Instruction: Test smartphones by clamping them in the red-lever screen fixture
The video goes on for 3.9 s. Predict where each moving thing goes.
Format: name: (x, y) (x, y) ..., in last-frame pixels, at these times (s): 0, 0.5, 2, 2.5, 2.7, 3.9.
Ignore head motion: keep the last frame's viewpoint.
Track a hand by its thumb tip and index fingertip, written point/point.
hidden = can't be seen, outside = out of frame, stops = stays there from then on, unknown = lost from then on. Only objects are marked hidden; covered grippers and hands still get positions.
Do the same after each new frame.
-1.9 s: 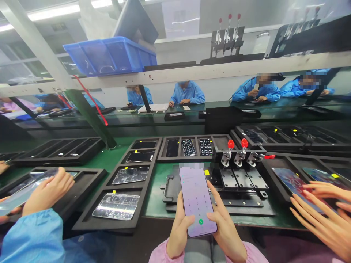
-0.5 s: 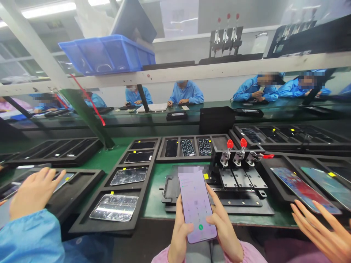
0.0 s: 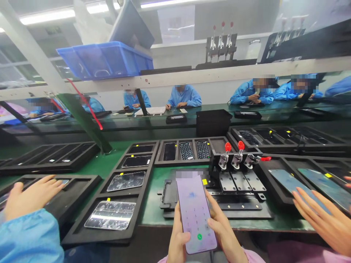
smartphone with yellow tag: (195, 210) (187, 206) hidden (181, 192) stops
left hand: (187, 226)/(182, 196) (181, 222)/(176, 194) (173, 227)/(177, 215) (158, 202)/(155, 191) (160, 196)/(156, 186) (155, 195)/(152, 189)
right hand: (211, 215)/(206, 190) (222, 206)/(220, 190) unknown

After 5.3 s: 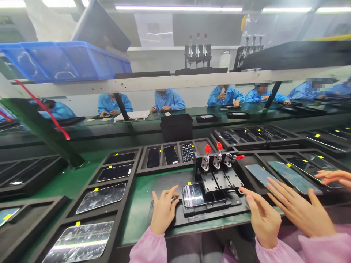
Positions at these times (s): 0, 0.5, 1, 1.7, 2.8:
smartphone with yellow tag: (201, 194) (188, 196) (192, 195) stops
black sliding phone cradle: (202, 199) (189, 200) (193, 199) stops
left hand: (175, 199)/(178, 187) (158, 204)/(157, 186) (167, 203)/(166, 186) (169, 206)/(172, 194) (167, 210)/(169, 196)
right hand: (270, 183)/(270, 175) (297, 174)/(271, 173) (248, 199)/(243, 192) (202, 162)/(202, 167) (197, 187)/(195, 173)

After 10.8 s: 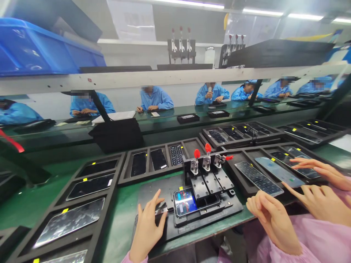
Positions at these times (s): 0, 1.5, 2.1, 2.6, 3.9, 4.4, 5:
red-handled clamp lever: (208, 148) (208, 148) (208, 148) (208, 148) (208, 148) (208, 148) (209, 172)
left hand: (162, 210)/(160, 191) (178, 215)/(177, 196) (162, 212)/(160, 197) (165, 213)/(163, 198) (167, 213)/(165, 200) stops
right hand: (261, 195)/(262, 210) (230, 210)/(224, 182) (228, 223)/(228, 227) (221, 220)/(223, 226) (221, 220)/(223, 226) (221, 221)/(224, 227) (212, 172)/(215, 182)

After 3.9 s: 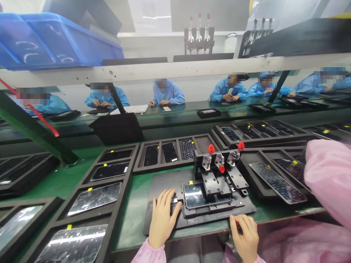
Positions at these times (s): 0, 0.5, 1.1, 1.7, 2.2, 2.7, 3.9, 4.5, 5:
smartphone with yellow tag: (204, 195) (204, 195) (204, 195) (204, 195) (206, 195) (219, 194) stops
black sliding phone cradle: (206, 199) (206, 199) (206, 199) (206, 199) (207, 200) (220, 198) stops
red-handled clamp lever: (222, 169) (222, 169) (222, 169) (230, 167) (224, 146) stops
red-handled clamp lever: (241, 146) (241, 146) (241, 146) (241, 146) (241, 146) (239, 146) (234, 166) stops
left hand: (177, 203)/(176, 191) (177, 203)/(176, 191) (177, 204)/(177, 191) (177, 204)/(176, 192) (178, 199)/(182, 198) (187, 196)/(188, 189) (205, 202)/(203, 186) (185, 204)/(186, 190) (186, 204)/(186, 190)
right hand: (231, 218)/(233, 224) (231, 219)/(234, 225) (226, 169)/(228, 180) (238, 168)/(234, 178) (273, 165)/(267, 175) (244, 141)/(239, 135) (263, 210)/(256, 189) (241, 220)/(241, 214) (241, 219)/(241, 214)

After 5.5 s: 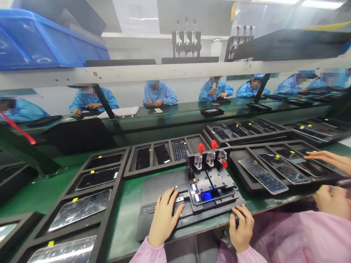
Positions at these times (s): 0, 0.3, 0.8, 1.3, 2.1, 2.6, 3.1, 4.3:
smartphone with yellow tag: (211, 191) (211, 191) (211, 191) (211, 191) (211, 191) (211, 191) (211, 191) (158, 205)
black sliding phone cradle: (212, 196) (212, 196) (212, 196) (212, 196) (212, 196) (212, 195) (165, 207) (165, 207)
red-handled clamp lever: (224, 164) (224, 164) (224, 164) (224, 164) (224, 165) (234, 154) stops
right hand: (233, 215)/(233, 209) (233, 215)/(233, 209) (233, 215)/(232, 209) (233, 215)/(233, 209) (232, 166)/(229, 173) unknown

